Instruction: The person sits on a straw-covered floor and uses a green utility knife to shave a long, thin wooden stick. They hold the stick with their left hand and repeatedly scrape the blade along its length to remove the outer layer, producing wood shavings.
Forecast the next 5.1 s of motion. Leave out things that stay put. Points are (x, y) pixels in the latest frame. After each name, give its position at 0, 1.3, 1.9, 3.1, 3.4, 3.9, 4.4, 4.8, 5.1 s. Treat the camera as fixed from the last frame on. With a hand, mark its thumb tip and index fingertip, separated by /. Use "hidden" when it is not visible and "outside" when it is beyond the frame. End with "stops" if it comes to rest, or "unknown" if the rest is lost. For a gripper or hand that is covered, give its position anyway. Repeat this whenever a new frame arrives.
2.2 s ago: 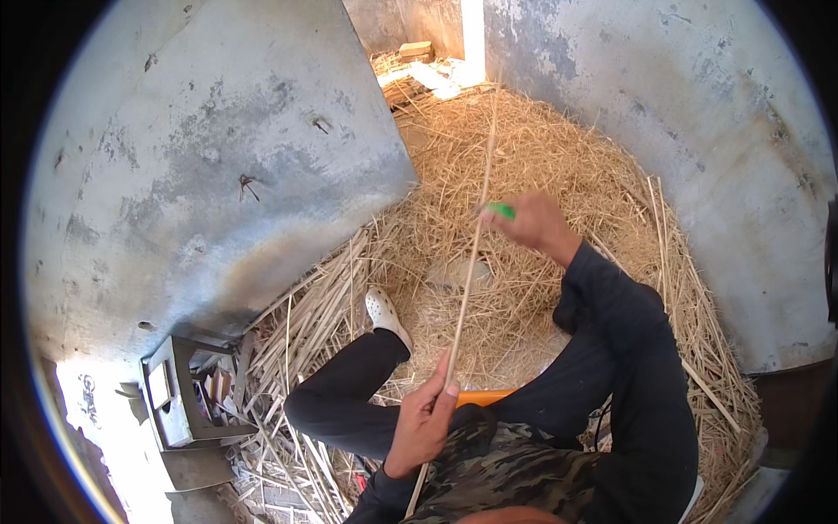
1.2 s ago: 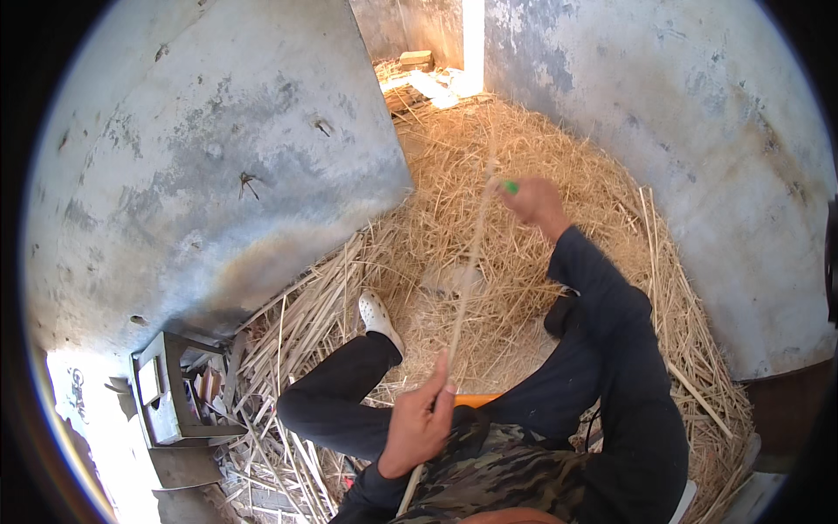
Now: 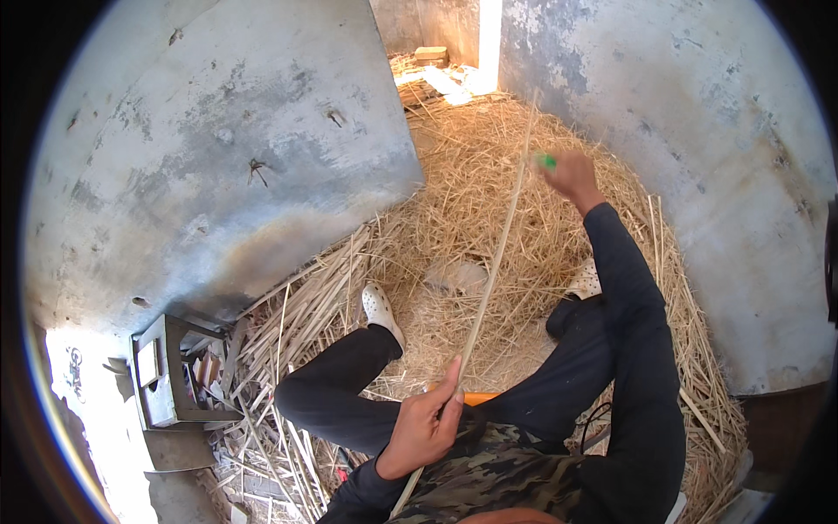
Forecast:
long thin wooden stick: (484, 307) (461, 291) (482, 307) (460, 291) (491, 296) (455, 270) (451, 290) (455, 289) (481, 296)
green utility knife: (546, 162) (503, 192) (588, 166) (488, 259) (546, 168) (494, 275) (486, 241) (482, 271) (529, 195)
left hand: (463, 407)/(462, 368) (449, 372)/(440, 338) (455, 401)/(457, 375) (433, 370)/(446, 386) (454, 384)/(463, 399) (428, 357)/(444, 372) (435, 376)/(446, 390) (439, 370)/(447, 386) (452, 387)/(455, 402)
right hand: (534, 158)/(555, 165) (481, 205)/(506, 209) (574, 147)/(590, 179) (473, 260)/(492, 252) (542, 155)/(558, 165) (480, 282)/(502, 271) (468, 246)/(485, 249) (467, 299)/(493, 278) (509, 202)/(521, 208)

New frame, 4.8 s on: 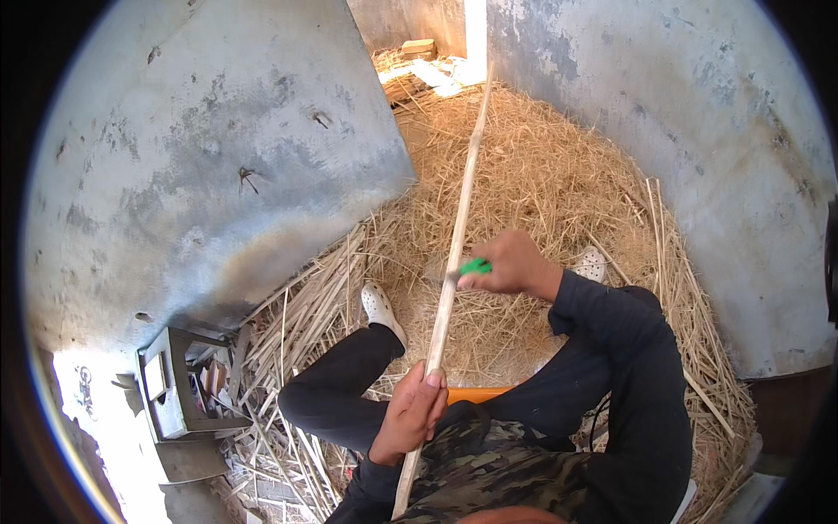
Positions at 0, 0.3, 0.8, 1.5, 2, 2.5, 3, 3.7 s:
long thin wooden stick: (448, 288) (474, 295) (456, 292) (489, 296) (456, 267) (443, 275) (465, 281) (451, 284)
green utility knife: (477, 267) (523, 186) (491, 232) (567, 135) (489, 253) (481, 226) (559, 154) (491, 208)
left hand: (435, 373)/(445, 388) (449, 389)/(453, 404) (442, 375)/(448, 389) (454, 411)/(460, 420) (441, 364)/(451, 372) (437, 361)/(439, 371) (447, 378)/(459, 377) (445, 371)/(447, 372)
right hand: (461, 297)/(488, 274) (501, 194)/(516, 200) (473, 247)/(506, 230) (554, 120)/(567, 152) (474, 266)/(506, 251) (466, 239)/(505, 223) (540, 144)/(562, 174) (472, 221)/(511, 214)

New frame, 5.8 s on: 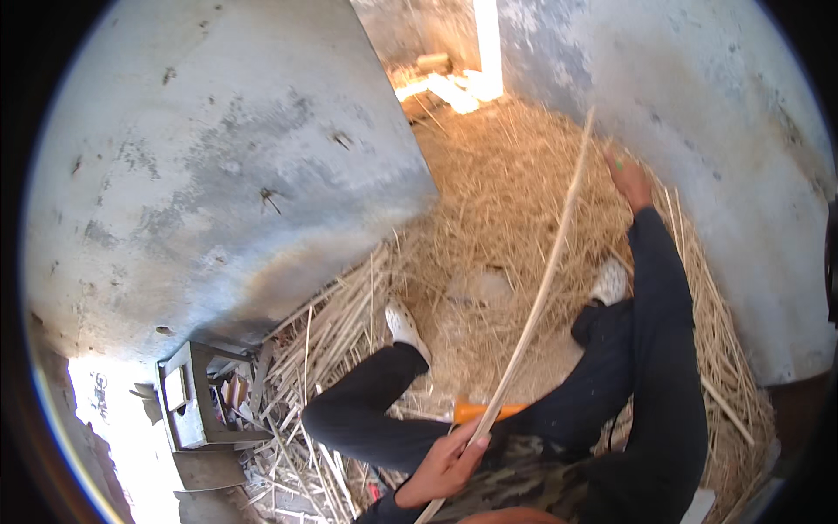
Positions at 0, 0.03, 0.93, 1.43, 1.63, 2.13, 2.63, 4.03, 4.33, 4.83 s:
long thin wooden stick: (536, 314) (518, 306) (480, 301) (497, 297) (503, 302) (483, 277) (412, 187) (486, 239) (498, 250) (514, 295)
green utility knife: (618, 161) (622, 175) (507, 275) (539, 194) (550, 178) (577, 161) (547, 179) (578, 187) (583, 181) (563, 185)
left hand: (488, 441)/(494, 412) (480, 428)/(485, 403) (467, 389)/(477, 373) (479, 405)/(486, 385) (482, 402)/(491, 384) (468, 384)/(477, 375) (432, 240)/(440, 230) (496, 301)/(480, 279) (441, 337)/(437, 342) (480, 374)/(506, 383)
right hand: (603, 152)/(623, 183) (602, 156)/(623, 186) (491, 286)/(528, 276) (516, 205)/(546, 216) (531, 181)/(558, 190) (574, 143)/(582, 179) (529, 182)/(547, 206) (559, 173)/(568, 194) (571, 158)/(580, 185) (547, 164)/(555, 187)

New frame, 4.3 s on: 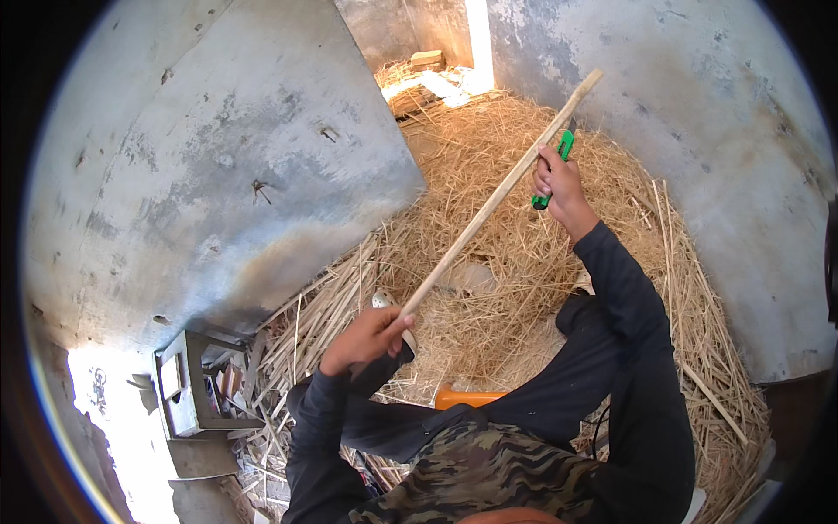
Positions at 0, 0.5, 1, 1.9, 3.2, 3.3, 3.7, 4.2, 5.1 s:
long thin wooden stick: (469, 232) (484, 276) (448, 276) (479, 291) (443, 283) (444, 282) (463, 286) (508, 322) (432, 279)
green utility knife: (555, 165) (536, 170) (477, 244) (528, 159) (470, 261) (474, 238) (508, 179) (492, 211) (456, 277)
left hand: (414, 317)/(411, 323) (448, 354)/(475, 364) (439, 353)/(446, 337) (455, 386)/(457, 369) (442, 341)/(447, 327) (443, 344)/(448, 330) (449, 373)/(456, 358) (448, 423)/(462, 414) (427, 325)/(442, 316)
right hand: (543, 143)/(552, 169) (520, 149)/(528, 172) (462, 256)/(499, 248) (510, 167)/(543, 177) (455, 275)/(496, 255) (459, 258)/(499, 242) (491, 190)/(529, 191) (624, 161)/(638, 176) (443, 294)/(481, 271)

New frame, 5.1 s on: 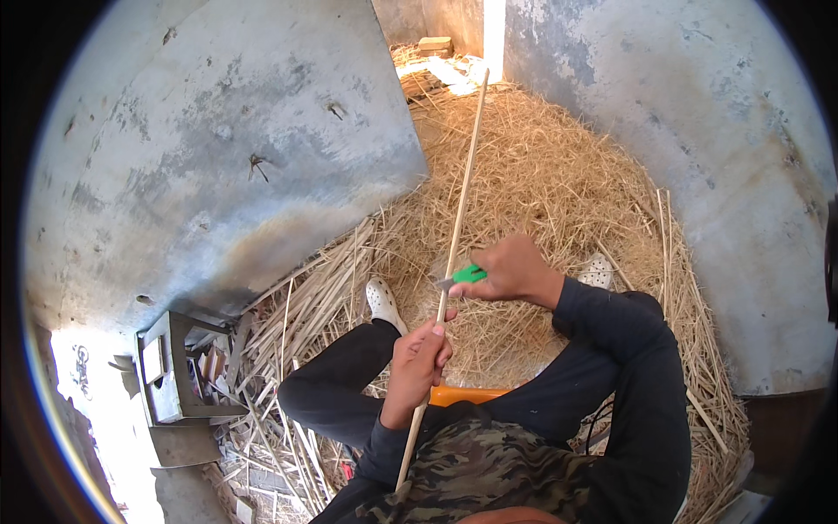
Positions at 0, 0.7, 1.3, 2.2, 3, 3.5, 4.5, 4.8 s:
long thin wooden stick: (448, 275) (478, 280) (500, 297) (454, 280) (463, 289) (549, 326) (450, 285) (461, 287)
green utility knife: (470, 274) (518, 189) (558, 148) (498, 255) (494, 235) (487, 253) (471, 292) (496, 233)
left hand: (442, 324)/(455, 314) (465, 357)/(478, 340) (459, 411)/(477, 397) (445, 337)/(454, 322) (458, 356)/(460, 338) (461, 448)/(470, 429) (435, 337)/(437, 351) (441, 346)/(445, 367)
right hand: (456, 291)/(495, 269) (498, 202)/(534, 192) (538, 151)/(567, 163) (484, 269)/(517, 259) (479, 241)/(515, 232) (615, 141)/(624, 164) (457, 299)/(488, 279) (482, 247)/(518, 230)

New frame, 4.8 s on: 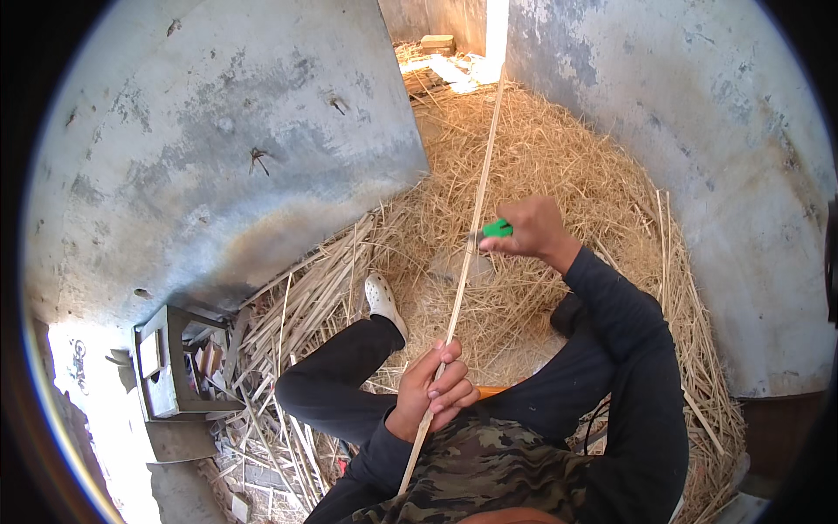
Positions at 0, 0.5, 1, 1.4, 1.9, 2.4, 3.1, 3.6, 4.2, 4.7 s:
long thin wooden stick: (462, 282) (505, 299) (451, 310) (453, 270) (456, 271) (450, 278) (488, 300) (430, 262) (479, 298) (440, 345)
green utility knife: (496, 229) (568, 145) (617, 172) (482, 279) (487, 233) (487, 203) (498, 198) (506, 195) (531, 159) (629, 169)
left hand: (441, 341)/(445, 362) (451, 399)/(454, 422) (423, 389)/(434, 411) (433, 330)/(447, 351) (435, 335)/(448, 357) (436, 342)/(449, 365) (450, 403)/(455, 423) (410, 339)/(422, 363) (444, 389)/(450, 414) (411, 432)/(419, 452)
right hand: (483, 243)/(518, 227) (550, 142)/(574, 158) (609, 160)/(626, 186) (473, 294)/(503, 273) (469, 256)/(503, 232) (473, 223)/(510, 201) (555, 140)/(571, 155) (493, 199)/(519, 203) (521, 164)/(545, 167) (614, 148)/(624, 167)

